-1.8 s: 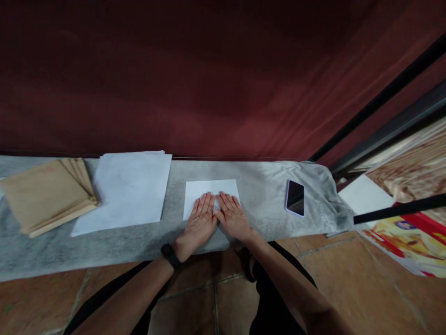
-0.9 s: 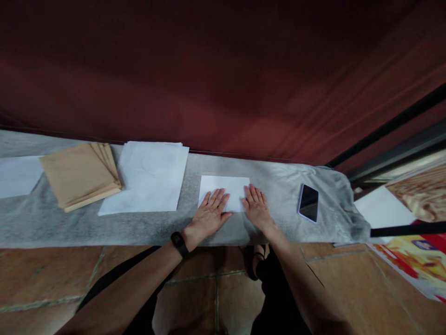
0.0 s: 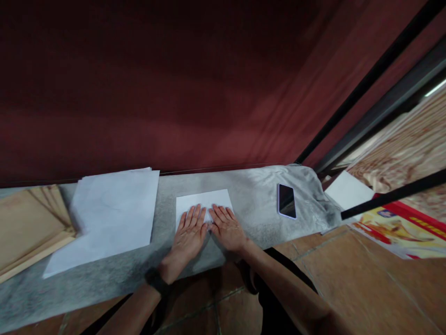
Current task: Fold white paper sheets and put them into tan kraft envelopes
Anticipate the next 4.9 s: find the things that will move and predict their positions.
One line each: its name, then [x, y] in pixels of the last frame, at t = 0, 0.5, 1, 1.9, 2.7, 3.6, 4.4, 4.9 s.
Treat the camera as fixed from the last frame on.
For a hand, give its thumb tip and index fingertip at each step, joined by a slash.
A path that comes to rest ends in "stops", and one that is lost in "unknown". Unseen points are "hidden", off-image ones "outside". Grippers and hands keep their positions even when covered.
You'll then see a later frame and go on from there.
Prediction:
left hand: [204, 226]/[204, 211] [198, 217]/[191, 204] [205, 216]/[205, 202] [200, 207]/[197, 196] [190, 208]/[181, 196] [208, 229]/[206, 212] [210, 231]/[206, 213] [203, 227]/[197, 210]
right hand: [210, 227]/[209, 212] [220, 215]/[223, 200] [208, 213]/[209, 200] [205, 205]/[209, 193] [220, 203]/[226, 191] [211, 226]/[216, 208] [222, 221]/[226, 205] [212, 230]/[215, 212]

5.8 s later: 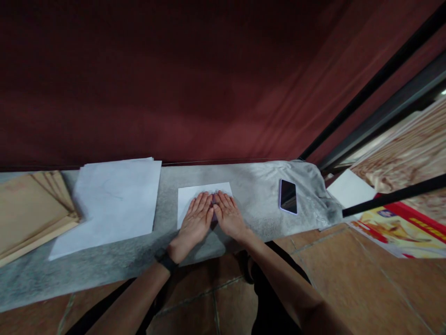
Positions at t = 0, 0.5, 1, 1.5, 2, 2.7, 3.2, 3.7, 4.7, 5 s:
folded white paper sheet: [206, 205] [206, 205] [206, 205] [206, 205] [206, 205] [207, 192] [214, 192] [207, 201] stops
left hand: [210, 210]/[208, 196] [203, 203]/[202, 190] [190, 201]/[185, 189] [207, 217]/[207, 202] [183, 201]/[177, 193] [186, 190]/[192, 189] [199, 208]/[192, 190] unknown
right hand: [215, 207]/[216, 195] [212, 200]/[216, 189] [221, 197]/[227, 186] [209, 213]/[210, 198] [211, 214]/[214, 198] [213, 199]/[209, 189] [227, 192]/[226, 189] [233, 205]/[233, 191] [212, 211]/[216, 195] [220, 206]/[226, 191]

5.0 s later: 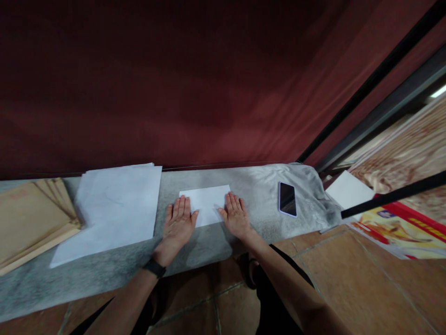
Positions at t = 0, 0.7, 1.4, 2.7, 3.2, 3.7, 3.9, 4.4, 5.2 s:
left hand: [195, 213]/[188, 199] [205, 206]/[206, 193] [196, 206]/[187, 194] [208, 226]/[198, 208] [206, 228]/[206, 211] [204, 230]/[203, 211] [199, 228]/[196, 210] [199, 228]/[196, 211] [204, 210]/[202, 197]
right hand: [220, 210]/[226, 195] [206, 201]/[208, 191] [218, 202]/[225, 190] [225, 217]/[230, 201] [215, 222]/[215, 206] [218, 223]/[220, 207] [224, 221]/[228, 206] [213, 216]/[215, 203] [211, 209]/[212, 197]

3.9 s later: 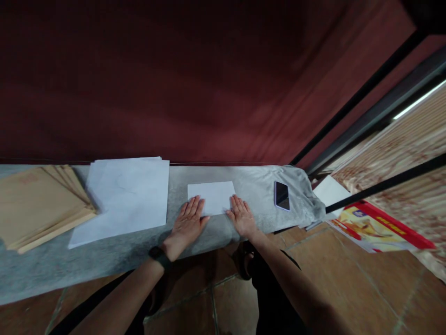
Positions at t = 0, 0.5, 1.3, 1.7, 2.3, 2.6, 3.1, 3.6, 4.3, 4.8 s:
left hand: [207, 217]/[203, 201] [208, 216]/[204, 202] [211, 202]/[208, 191] [207, 201]/[199, 189] [213, 208]/[211, 195] [213, 211]/[211, 197] [208, 209]/[203, 197] [214, 212]/[213, 199] [211, 200]/[212, 190] [210, 196]/[207, 186]
right hand: [229, 212]/[231, 199] [221, 206]/[221, 196] [217, 201]/[217, 191] [224, 198]/[228, 188] [221, 206]/[221, 194] [221, 208]/[223, 196] [232, 205]/[234, 193] [223, 207]/[223, 195] [216, 198]/[215, 189] [215, 194]/[216, 185]

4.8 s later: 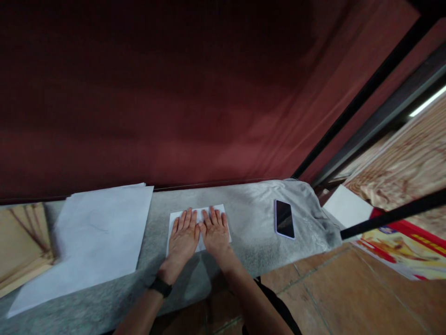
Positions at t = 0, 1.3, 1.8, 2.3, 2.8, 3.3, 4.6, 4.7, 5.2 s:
left hand: [196, 227]/[195, 214] [197, 232]/[187, 217] [203, 243]/[198, 224] [197, 238]/[188, 222] [194, 237]/[187, 221] [186, 236]/[179, 221] [208, 254]/[210, 235] [206, 252]/[209, 235] [192, 240]/[191, 224]
right hand: [201, 224]/[204, 212] [218, 227]/[223, 214] [214, 239]/[218, 222] [223, 235]/[228, 220] [207, 246]/[210, 228] [216, 242]/[221, 223] [211, 242]/[210, 225] [206, 244]/[206, 228] [213, 237]/[216, 221]

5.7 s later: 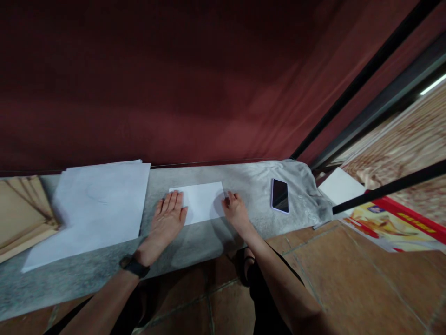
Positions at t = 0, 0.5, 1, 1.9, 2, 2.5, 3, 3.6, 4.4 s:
folded white paper sheet: [197, 203] [199, 200] [216, 189] [206, 197] [205, 196] [205, 200] [205, 212] [208, 211] [207, 203]
left hand: [184, 210]/[180, 195] [188, 209]/[185, 196] [200, 214]/[202, 196] [195, 209]/[192, 215] [194, 209]/[193, 213] [192, 211]/[192, 211] [183, 223]/[197, 218] [189, 233]/[194, 230] [193, 208]/[190, 214]
right hand: [223, 201]/[225, 194] [220, 203]/[223, 206] [217, 205]/[218, 202] [226, 204]/[226, 201] [226, 205]/[225, 199] [223, 207]/[219, 210] [224, 219]/[214, 214] [223, 228]/[215, 225] [224, 210]/[225, 213]

